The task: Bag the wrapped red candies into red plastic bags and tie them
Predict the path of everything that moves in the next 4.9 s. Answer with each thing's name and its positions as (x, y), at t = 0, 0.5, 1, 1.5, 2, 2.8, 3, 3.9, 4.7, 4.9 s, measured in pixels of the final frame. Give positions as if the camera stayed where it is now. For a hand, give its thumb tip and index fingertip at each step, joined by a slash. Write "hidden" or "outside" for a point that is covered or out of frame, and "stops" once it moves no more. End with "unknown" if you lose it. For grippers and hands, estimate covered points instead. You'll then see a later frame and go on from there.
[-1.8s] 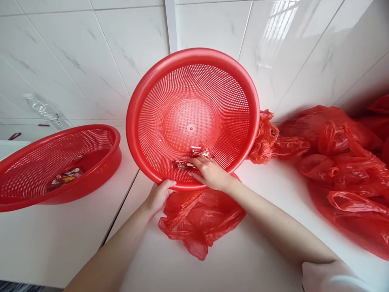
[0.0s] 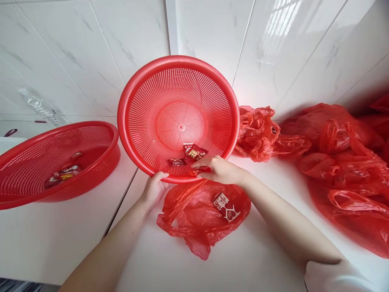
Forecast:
red plastic colander basket: (178, 119) (177, 119) (175, 119) (194, 120) (170, 115) (176, 115) (189, 113) (171, 118) (169, 116) (170, 115)
small orange-red wrapped candy: (199, 170) (201, 156) (206, 177) (209, 186) (212, 194) stops
dark red wrapped candy: (177, 162) (177, 162) (177, 162) (182, 166) (196, 163) (218, 203) stops
red and gold wrapped candy: (195, 152) (195, 152) (195, 152) (195, 152) (195, 152) (195, 153) (199, 159) (227, 213) stops
dark red wrapped candy: hidden hidden hidden hidden hidden hidden hidden (193, 158) (210, 166) (219, 182)
right hand: (199, 175)/(190, 168) (204, 158)/(199, 154) (213, 182)/(203, 178) (187, 181)/(181, 160) (196, 164)/(190, 162) (205, 157)/(201, 152) (198, 170)/(195, 150) (208, 184)/(208, 184) (208, 167)/(207, 170) (221, 190)/(218, 189)

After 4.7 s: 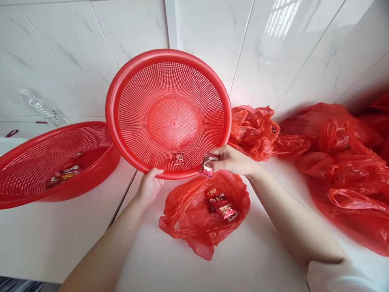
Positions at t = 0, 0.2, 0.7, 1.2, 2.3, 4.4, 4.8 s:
red plastic colander basket: (169, 115) (169, 115) (189, 118) (161, 115) (234, 45) (13, 185) (13, 185)
red plastic colander basket: (58, 163) (58, 163) (58, 163) (58, 163) (40, 168) (156, 137) (156, 137)
red plastic bag: (204, 213) (204, 213) (204, 213) (204, 213) (204, 213) (204, 213) (212, 211)
dark red wrapped candy: (209, 165) (218, 181) (209, 193) (209, 193) hidden hidden hidden
red wrapped candy with white emblem: (178, 159) (178, 159) (190, 162) (202, 175) (203, 208) stops
left hand: (164, 169)/(168, 164) (164, 169)/(169, 164) (174, 176)/(182, 171) (160, 167)/(164, 161) (106, 168)/(90, 169) (136, 178)/(152, 180) (185, 217)/(179, 212)
right hand: (208, 166)/(206, 169) (220, 189)/(218, 188) (191, 184)/(185, 159) (206, 174)/(199, 176) (262, 122)/(287, 100) (141, 188)/(127, 167) (240, 198)/(235, 175)

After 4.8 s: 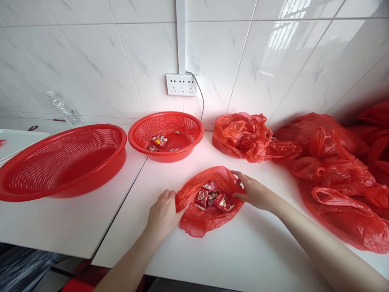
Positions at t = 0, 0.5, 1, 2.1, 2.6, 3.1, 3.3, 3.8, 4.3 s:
red plastic bag: (208, 200) (201, 169) (200, 162) (197, 158) stops
left hand: (185, 205)/(179, 202) (171, 161)/(166, 143) (151, 133)/(151, 118) (218, 208)/(207, 186) (198, 184)/(215, 180) (192, 163)/(198, 162) (197, 160)/(204, 143) (206, 176)/(218, 170) (205, 172)/(209, 177)
right hand: (234, 192)/(231, 172) (250, 148)/(247, 141) (258, 123)/(257, 119) (219, 184)/(204, 208) (218, 198)/(204, 195) (226, 205)/(204, 188) (227, 178)/(225, 147) (233, 181)/(257, 142) (230, 178)/(263, 151)

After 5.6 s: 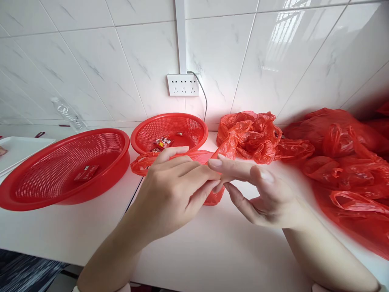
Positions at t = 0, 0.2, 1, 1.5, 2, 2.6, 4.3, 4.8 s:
red plastic bag: (201, 165) (201, 165) (196, 175) (195, 172) (193, 180) (224, 166) (220, 172) (211, 186)
left hand: (209, 180)/(211, 185) (211, 178)/(214, 185) (157, 164)/(156, 158) (165, 171)/(165, 156) (186, 159)/(192, 167) (196, 167)/(194, 173) (220, 173)/(216, 166) (223, 177)/(231, 176)
right hand: (232, 191)/(261, 174) (230, 190)/(256, 177) (227, 150)/(225, 154) (255, 134)/(242, 132) (217, 153)/(215, 137) (263, 122)/(257, 129) (228, 144)/(227, 148) (220, 177)/(205, 162)

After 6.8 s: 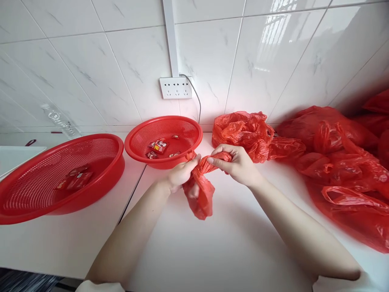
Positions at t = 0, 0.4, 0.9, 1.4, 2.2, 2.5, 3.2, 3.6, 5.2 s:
red plastic bag: (199, 188) (200, 171) (204, 177) (198, 176) (198, 185) (199, 187) (216, 174) (204, 165) outside
left hand: (200, 154)/(209, 178) (194, 147)/(202, 145) (204, 167)/(206, 144) (195, 157)/(200, 152) (205, 163)/(209, 161) (205, 165)/(208, 162) (190, 145)/(199, 138) (176, 138)/(181, 144) (198, 160)/(197, 161)
right hand: (210, 163)/(214, 162) (214, 169)/(217, 166) (210, 168)/(201, 153) (206, 172)/(200, 147) (214, 159)/(215, 158) (213, 162)/(210, 150) (235, 145)/(233, 142) (238, 159)/(233, 155) (373, 152)/(371, 138)

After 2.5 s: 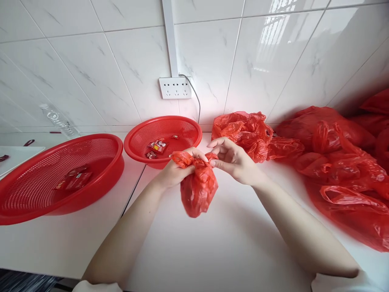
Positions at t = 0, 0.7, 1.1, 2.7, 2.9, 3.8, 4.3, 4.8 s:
red plastic bag: (198, 187) (215, 174) (203, 165) outside outside hidden hidden hidden
red plastic bag: hidden hidden hidden (250, 129) (250, 129) (236, 143) (215, 158) (219, 157)
left hand: (204, 165)/(207, 162) (189, 146)/(198, 138) (175, 138)/(180, 144) (197, 160)/(197, 161) (198, 160)/(197, 161) (198, 153)/(190, 136) (190, 168)/(196, 154) (191, 153)/(194, 155)
right hand: (213, 162)/(210, 150) (234, 145)/(232, 142) (237, 159)/(232, 155) (371, 152)/(369, 138) (345, 131)/(336, 124) (253, 138)/(240, 129) (249, 142)/(242, 135) (241, 148)/(233, 139)

